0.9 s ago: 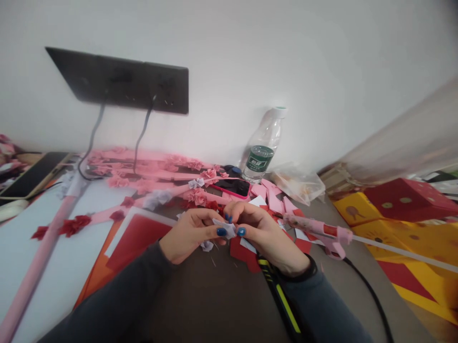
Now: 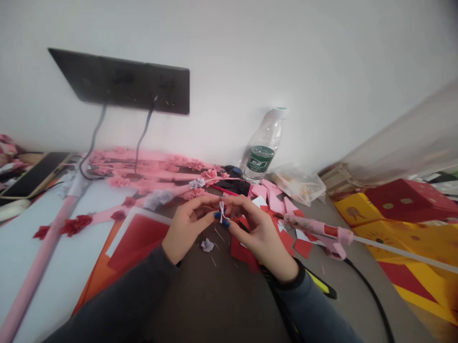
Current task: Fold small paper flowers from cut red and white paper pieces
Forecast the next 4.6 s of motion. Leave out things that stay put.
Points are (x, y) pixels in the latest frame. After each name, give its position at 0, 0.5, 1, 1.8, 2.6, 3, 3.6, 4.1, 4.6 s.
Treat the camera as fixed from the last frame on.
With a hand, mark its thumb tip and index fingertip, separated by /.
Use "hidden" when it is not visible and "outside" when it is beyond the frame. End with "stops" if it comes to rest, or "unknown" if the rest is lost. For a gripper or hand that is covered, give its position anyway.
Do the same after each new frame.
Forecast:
left hand: (221, 213)/(220, 201) (224, 215)/(219, 210) (227, 217)/(219, 216) (224, 216)/(214, 219) (227, 215)/(220, 220) (226, 216)/(220, 220) (229, 214)/(223, 220) (229, 213)/(225, 221) (225, 208)/(218, 218)
right hand: (226, 218)/(221, 201) (230, 217)/(232, 214) (227, 215)/(229, 215) (226, 213)/(228, 214) (229, 212)/(223, 208) (229, 212)/(223, 212) (230, 216)/(222, 218) (232, 218)/(223, 223) (229, 219)/(225, 225)

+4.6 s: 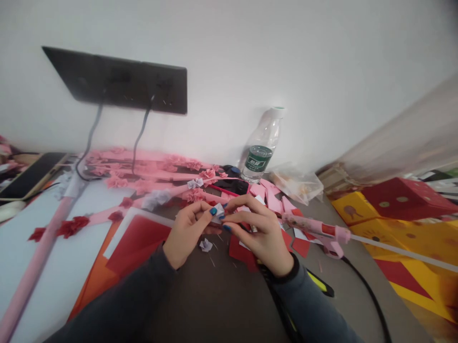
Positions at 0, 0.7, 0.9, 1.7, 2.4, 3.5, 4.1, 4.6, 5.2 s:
left hand: (223, 208)/(216, 218) (224, 211)/(216, 222) (223, 211)/(217, 221) (216, 212)/(219, 206) (219, 215)/(218, 213) (227, 218)/(209, 214) (220, 221)/(205, 215) (219, 222)/(211, 213) (222, 222)/(217, 211)

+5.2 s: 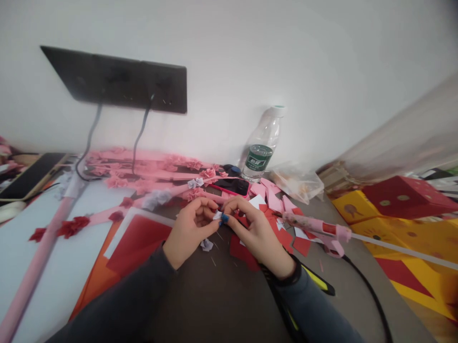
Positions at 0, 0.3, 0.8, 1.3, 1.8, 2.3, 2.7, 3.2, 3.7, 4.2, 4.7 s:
left hand: (222, 221)/(217, 211) (224, 221)/(217, 210) (227, 220)/(218, 209) (223, 210)/(215, 207) (221, 209)/(212, 199) (222, 211)/(213, 202) (223, 214)/(213, 204) (224, 211)/(219, 209) (221, 213)/(218, 213) (222, 217)/(216, 216) (219, 207)/(217, 210)

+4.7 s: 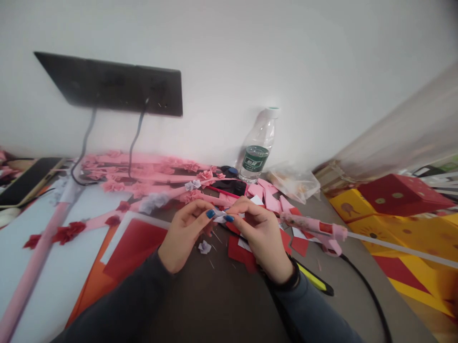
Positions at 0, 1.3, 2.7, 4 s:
left hand: (215, 209)/(214, 213) (217, 217)/(219, 218) (217, 223)/(221, 227) (218, 219)/(220, 221)

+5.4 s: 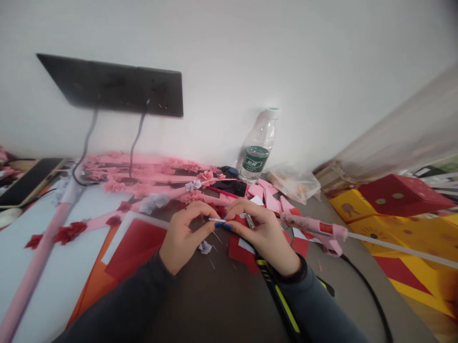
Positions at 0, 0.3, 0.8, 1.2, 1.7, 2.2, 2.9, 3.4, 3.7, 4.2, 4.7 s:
left hand: (215, 219)/(217, 222) (216, 220)/(219, 222) (214, 217)/(217, 222) (214, 218)/(216, 221) (217, 220)/(219, 216) (211, 216)/(216, 214) (213, 219)/(213, 211) (208, 220)/(220, 217) stops

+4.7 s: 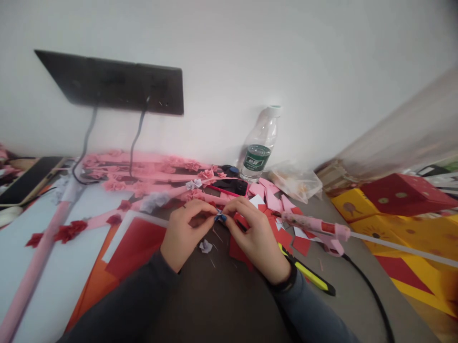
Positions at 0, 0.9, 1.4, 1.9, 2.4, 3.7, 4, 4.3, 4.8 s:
left hand: (212, 216)/(218, 217) (217, 217)/(210, 200) (212, 212)/(214, 212) (217, 218)/(213, 214) (217, 219)/(209, 212) (219, 218)/(212, 212) stops
right hand: (226, 215)/(224, 220) (223, 219)/(220, 217) (223, 214)/(227, 213) (219, 219)/(223, 218) (218, 221)/(218, 216) (220, 217)/(223, 217) (220, 215)/(224, 218) (218, 216)/(222, 214) (222, 215)/(224, 214)

